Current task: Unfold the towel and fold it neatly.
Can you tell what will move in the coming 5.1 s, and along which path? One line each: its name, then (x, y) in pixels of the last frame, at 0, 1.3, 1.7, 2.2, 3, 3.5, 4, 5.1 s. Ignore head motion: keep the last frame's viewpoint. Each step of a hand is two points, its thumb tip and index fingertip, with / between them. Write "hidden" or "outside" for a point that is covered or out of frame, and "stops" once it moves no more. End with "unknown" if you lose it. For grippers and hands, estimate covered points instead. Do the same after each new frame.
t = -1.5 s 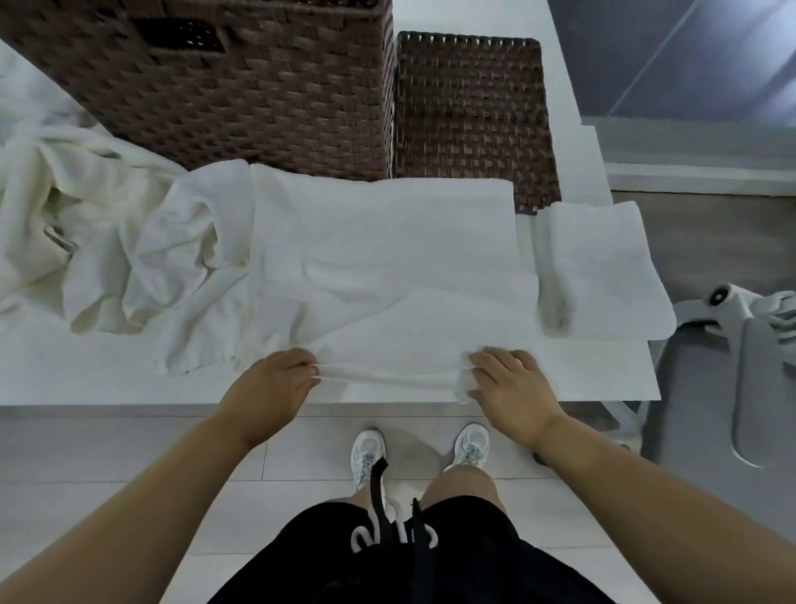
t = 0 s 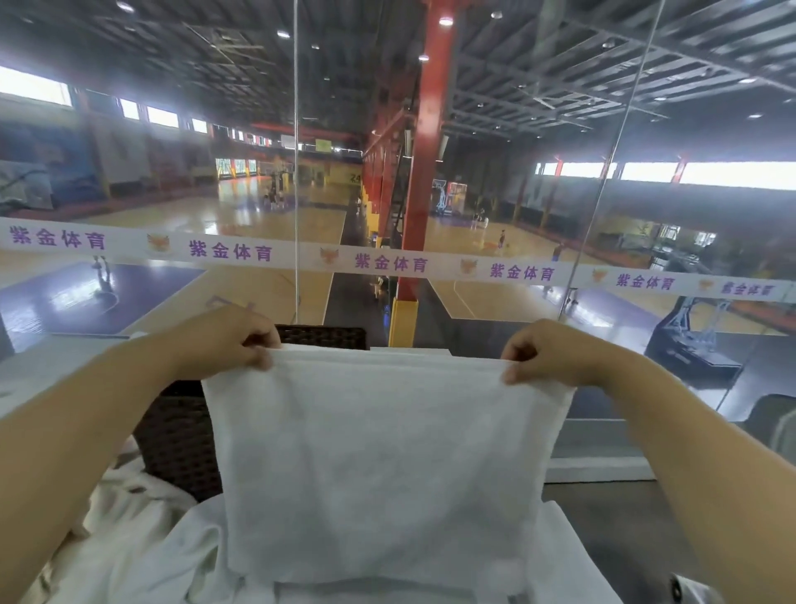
white towel: (386, 471) outside outside outside outside (362, 561) (394, 568) (424, 598)
left hand: (272, 363)/(275, 364) outside (257, 601)/outside (290, 556)/(303, 555) (322, 574)/(319, 560) (314, 572)/(293, 568) (337, 603)/outside (380, 591)/(360, 582)
right hand: (501, 379)/(502, 379) outside outside (473, 564)/(471, 563) (461, 580)/(462, 567) (418, 502)/(412, 485) (447, 569)/(439, 536) (461, 602)/outside

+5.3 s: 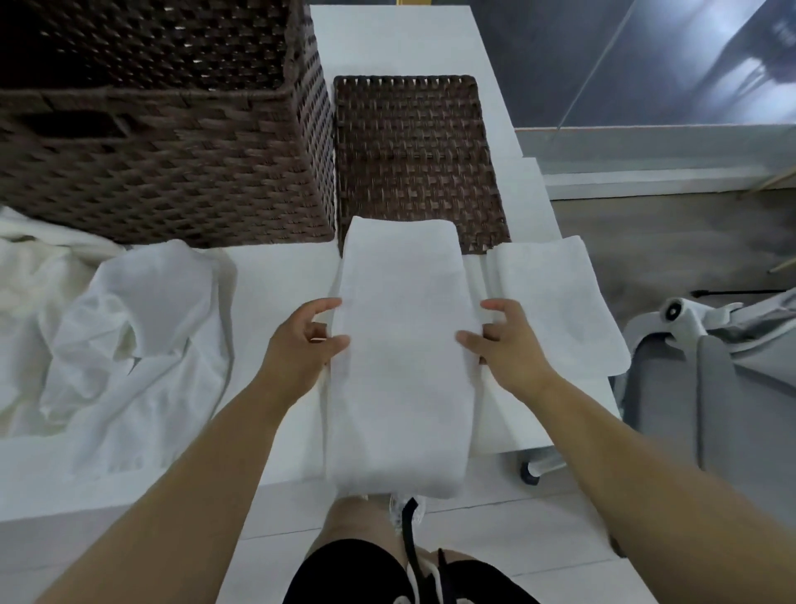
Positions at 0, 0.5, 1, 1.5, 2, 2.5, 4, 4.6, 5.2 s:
white towel: (402, 355) (420, 306) (429, 369) (423, 365) (442, 335) (464, 333) stops
white towel: (143, 349) (143, 349) (143, 349) (143, 349) (143, 349) (143, 349) (99, 335) (85, 283) (198, 328)
left hand: (349, 337)/(344, 301) (364, 305)/(352, 281) (360, 290)/(345, 273) (340, 368)/(333, 360) (314, 385)/(308, 378) (150, 398)/(147, 385) outside outside (81, 293)/(81, 269)
right hand: (455, 334)/(478, 307) (489, 302)/(490, 273) (489, 283)/(506, 255) (432, 383)/(427, 345) (435, 349)/(435, 321) (293, 366)/(298, 331) (160, 232)/(167, 247) (260, 155)/(257, 173) (269, 299)/(311, 278)

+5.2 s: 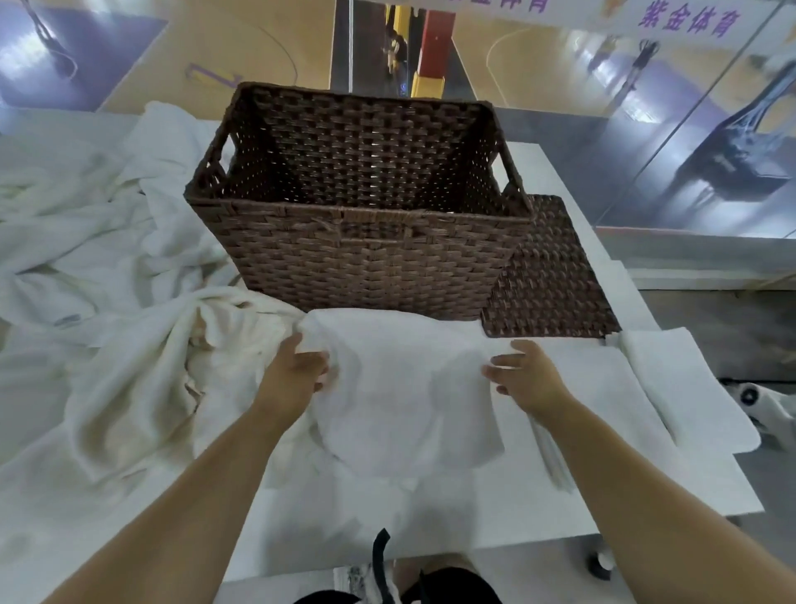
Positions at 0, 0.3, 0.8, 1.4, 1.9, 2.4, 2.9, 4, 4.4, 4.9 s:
white towel: (398, 392) (397, 396) (398, 383) (447, 384) (517, 484) outside outside (421, 434) (428, 427) (437, 437)
left hand: (322, 357)/(307, 336) (328, 419)/(314, 387) (320, 369)/(314, 371) (323, 352)/(315, 344) (281, 312)/(262, 304) (301, 483)/(314, 536) (251, 518)/(259, 545) (359, 400)/(360, 389) (397, 559)/(386, 498) (396, 546)/(382, 547)
right hand: (479, 370)/(500, 353) (460, 447)/(484, 409) (499, 382)/(516, 401) (578, 299)/(585, 319) (706, 316)/(703, 300) outside (781, 478)/(789, 491) (506, 395)/(509, 372) (494, 507)/(487, 461) (497, 574)/(483, 506)

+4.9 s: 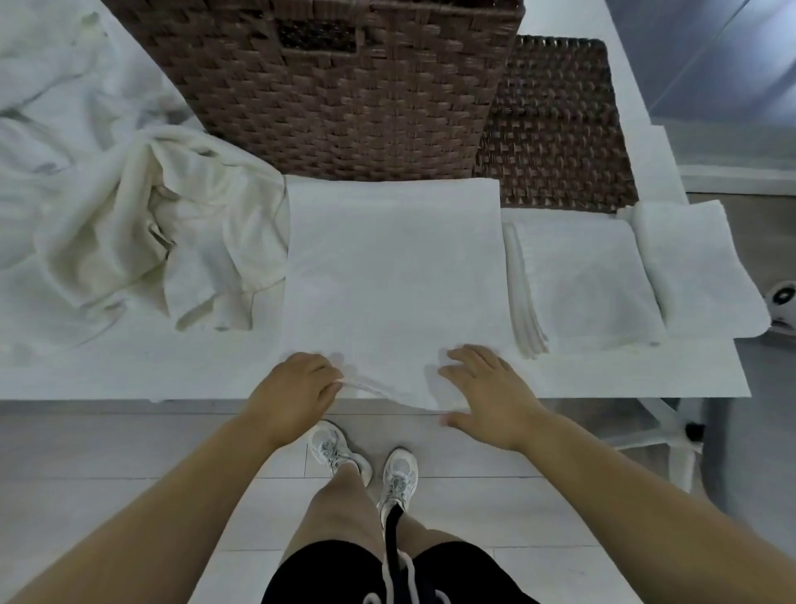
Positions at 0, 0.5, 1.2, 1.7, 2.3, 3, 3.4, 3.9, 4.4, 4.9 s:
white towel: (396, 293) (395, 281) (396, 289) (398, 287) (406, 267) (416, 199) (394, 242) (418, 215) (370, 313) (410, 89)
left hand: (341, 380)/(337, 386) (331, 328)/(336, 327) (334, 349)/(340, 349) (334, 345)/(338, 348) (334, 259)/(341, 265) (264, 42)/(274, 71) outside outside (183, 212)/(197, 118) outside
right hand: (440, 416)/(440, 363) (503, 373)/(471, 342) (478, 417)/(471, 370) (512, 429)/(463, 404) (513, 372)/(518, 366) (595, 155)/(611, 155) outside (631, 98)/(656, 104) (642, 82)/(632, 40) outside

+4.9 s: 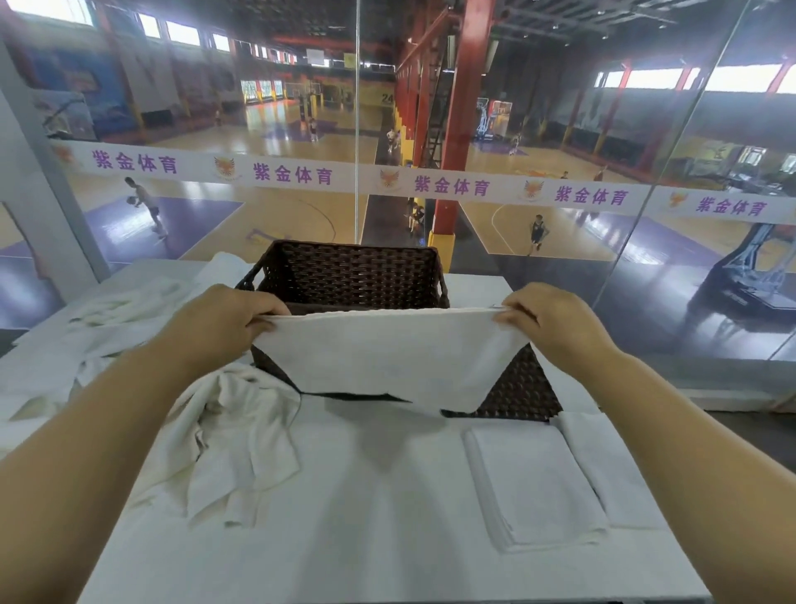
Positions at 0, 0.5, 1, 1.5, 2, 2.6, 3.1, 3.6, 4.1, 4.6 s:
white towel: (392, 357) (383, 511) (374, 444) (379, 428) (369, 444) (371, 462) (381, 428) (406, 399) (453, 369) (552, 409)
left hand: (268, 318)/(289, 318) (263, 553)/(281, 554) (302, 444)/(311, 444) (338, 450)/(345, 436) (339, 467)/(322, 480) (356, 474)/(344, 473) (359, 450)/(336, 437) (373, 443)/(373, 410) (425, 394)/(423, 384) (483, 435)/(474, 429)
right hand: (501, 306)/(499, 307) (473, 550)/(487, 548) (461, 444)/(464, 448) (439, 454)/(438, 450) (411, 488)/(407, 461) (409, 523)/(441, 518) (432, 460)/(447, 463) (453, 456)/(451, 434) (510, 409)/(510, 412) (573, 427)/(580, 417)

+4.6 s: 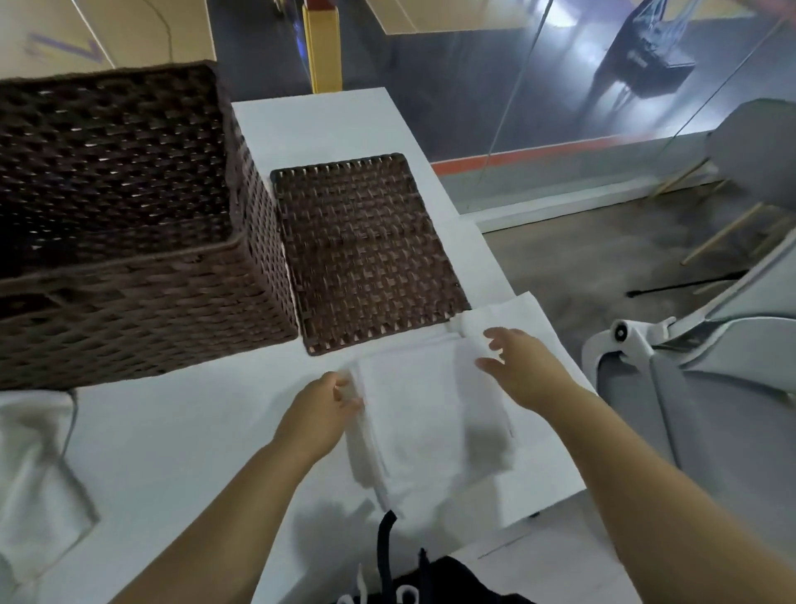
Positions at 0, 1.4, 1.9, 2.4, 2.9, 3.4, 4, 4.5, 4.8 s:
cream stained towel: (35, 479) (35, 479) (59, 519) (131, 469) (167, 468) (153, 486) (159, 537) (165, 537) (168, 536)
left hand: (357, 393)/(347, 378) outside outside outside outside outside outside outside outside
right hand: (476, 355)/(485, 329) (3, 500)/(34, 444) (31, 489)/(44, 426) (175, 457)/(154, 430) (146, 485)/(160, 451) (147, 494)/(181, 460) (101, 519)/(139, 475) (173, 478)/(186, 485) (156, 514)/(195, 489)

